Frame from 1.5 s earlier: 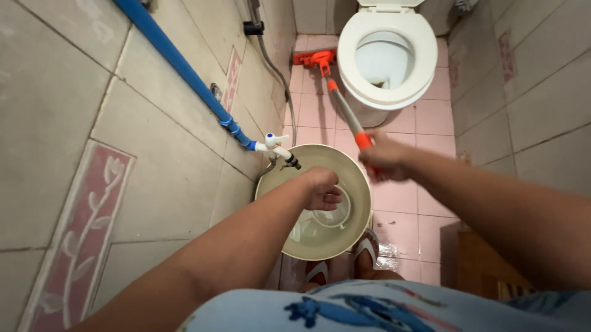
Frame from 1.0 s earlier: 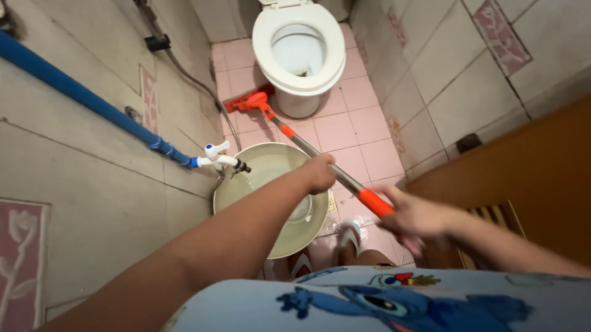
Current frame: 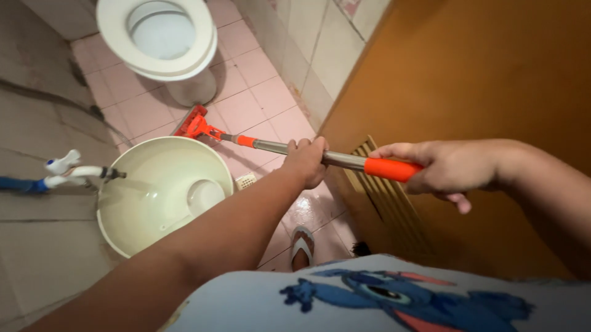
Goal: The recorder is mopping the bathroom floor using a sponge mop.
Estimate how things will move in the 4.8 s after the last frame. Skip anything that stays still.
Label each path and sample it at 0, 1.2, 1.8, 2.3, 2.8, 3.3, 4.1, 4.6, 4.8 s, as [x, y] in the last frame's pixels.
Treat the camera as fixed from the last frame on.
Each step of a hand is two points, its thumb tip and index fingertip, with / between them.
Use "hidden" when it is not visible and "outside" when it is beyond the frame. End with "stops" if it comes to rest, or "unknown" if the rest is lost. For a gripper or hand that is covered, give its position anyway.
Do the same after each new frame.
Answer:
orange sponge mop with metal handle: [268, 146] [302, 116] [360, 92] [373, 97] [395, 143] [385, 154] [383, 153] [385, 154] [400, 149]
left hand: [325, 165]/[324, 153] [363, 113]/[353, 107] [353, 109]/[345, 103] [348, 117]/[345, 103] [354, 153]/[353, 140] [375, 167]/[387, 149] [371, 163]/[384, 147] [373, 167]/[377, 145] [372, 167]/[376, 146]
right hand: [402, 191]/[377, 153] [482, 65]/[478, 67] [494, 11]/[487, 38] outside outside [408, 135]/[403, 142] [396, 131]/[397, 143] [414, 119]/[412, 135] [448, 111]/[444, 132]

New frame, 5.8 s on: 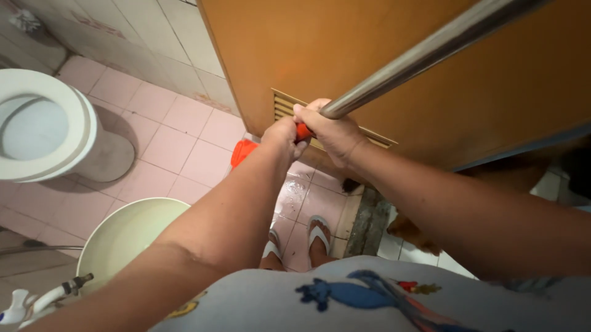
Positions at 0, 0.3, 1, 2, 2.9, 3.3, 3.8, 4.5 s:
orange sponge mop with metal handle: [307, 128] [307, 122] [308, 114] [312, 114] [324, 136] [312, 144] [301, 147] [288, 154]
left hand: [293, 116]/[294, 119] [297, 112]/[302, 119] [257, 151]/[261, 150] [236, 140]/[241, 150] [240, 126]/[233, 128] [233, 124]/[219, 128] [226, 127]/[224, 132] [236, 127]/[233, 125]
right hand: [298, 108]/[302, 119] [305, 94]/[310, 107] [306, 76]/[315, 91] [305, 70]/[318, 89] [322, 107]/[334, 123] [312, 121]/[322, 129] [298, 124]/[308, 134] [286, 131]/[294, 141]

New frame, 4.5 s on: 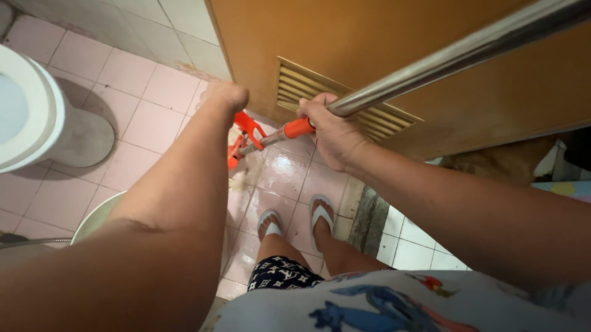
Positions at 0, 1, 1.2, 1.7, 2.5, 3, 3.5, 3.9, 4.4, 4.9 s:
orange sponge mop with metal handle: [301, 126] [302, 118] [301, 115] [295, 103] [257, 106] [222, 127] [258, 134] [268, 149] [270, 154] [250, 159]
left hand: [238, 97]/[234, 94] [232, 98]/[209, 98] [216, 98]/[196, 94] [223, 127]/[217, 110] [256, 124]/[253, 105] [224, 136]/[215, 122] [257, 141]/[251, 130] [256, 154]/[258, 140] [254, 156]/[258, 145] [278, 169]/[278, 159]
right hand: [302, 100]/[312, 111] [302, 92]/[313, 100] [304, 85]/[314, 95] [298, 64]/[307, 76] [257, 68]/[274, 78] [250, 112]/[256, 113] [334, 116]/[321, 114] [387, 139]/[357, 135] [391, 183]/[354, 167] [356, 199]/[362, 196]

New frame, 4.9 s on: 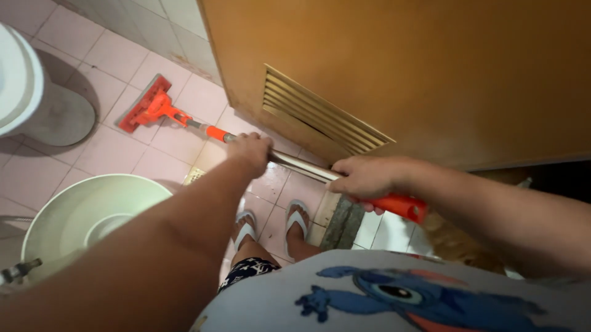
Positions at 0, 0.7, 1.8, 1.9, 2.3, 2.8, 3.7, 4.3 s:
orange sponge mop with metal handle: [236, 141] [205, 142] [164, 179] [174, 178] [201, 149] [196, 134] [218, 126] [182, 126]
left hand: [263, 157]/[265, 148] [244, 158]/[238, 147] [220, 179]/[207, 169] [225, 176]/[212, 168] [249, 152]/[245, 142] [237, 144]/[233, 134] [253, 145]/[254, 130] [221, 151]/[221, 138]
right hand: [331, 189]/[338, 188] [309, 192]/[316, 183] [285, 179]/[280, 168] [295, 174]/[287, 162] [323, 167]/[328, 158] [304, 165]/[303, 151] [318, 171]/[318, 153] [247, 174]/[253, 170]

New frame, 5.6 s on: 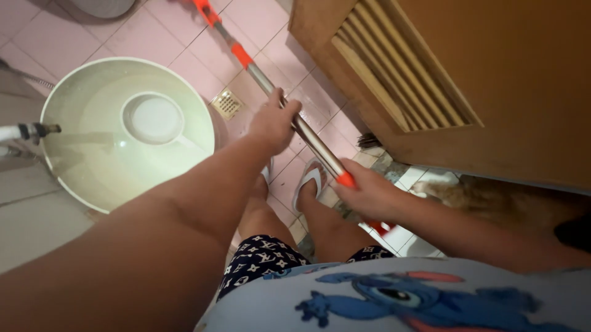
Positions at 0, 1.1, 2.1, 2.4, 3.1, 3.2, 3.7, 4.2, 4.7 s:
orange sponge mop with metal handle: [260, 77] [280, 38] [363, 99] [357, 85] [343, 64] [345, 63] [350, 67] [328, 113] [392, 149]
left hand: [288, 126]/[297, 106] [304, 86]/[306, 70] [395, 154]/[398, 130] [392, 140]/[386, 114] [386, 118]/[379, 88] [389, 118]/[381, 90] [395, 122]/[386, 95] [368, 140]/[358, 117] [430, 172]/[425, 150]
right hand: [319, 171]/[319, 161] [364, 138]/[363, 122] [498, 224]/[477, 203] [475, 194]/[456, 180] [497, 177]/[466, 140] [496, 178]/[464, 142] [494, 176]/[470, 147] [465, 191]/[445, 171] [565, 237]/[537, 200]

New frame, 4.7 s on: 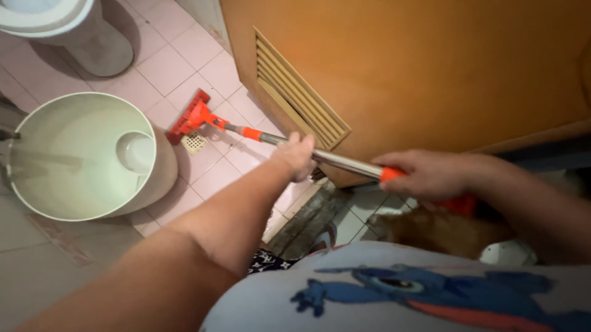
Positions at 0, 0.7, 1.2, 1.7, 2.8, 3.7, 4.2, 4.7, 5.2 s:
orange sponge mop with metal handle: [271, 139] [296, 131] [307, 138] [267, 113] [186, 120] [105, 69] [54, 41] [101, 27] outside
left hand: [313, 166]/[309, 149] [325, 165]/[326, 148] [340, 176]/[339, 154] [290, 143]/[294, 125] [227, 146]/[227, 133] [179, 102]/[175, 89] [145, 65]/[137, 55] [175, 62]/[169, 51] [205, 44]/[203, 29]
right hand: [382, 191]/[374, 172] [387, 193]/[381, 188] [414, 209]/[393, 193] [349, 168]/[340, 149] [262, 169]/[261, 161] [204, 108]/[203, 99] [180, 51]/[169, 43] [198, 31]/[190, 29] [228, 14]/[234, 13]

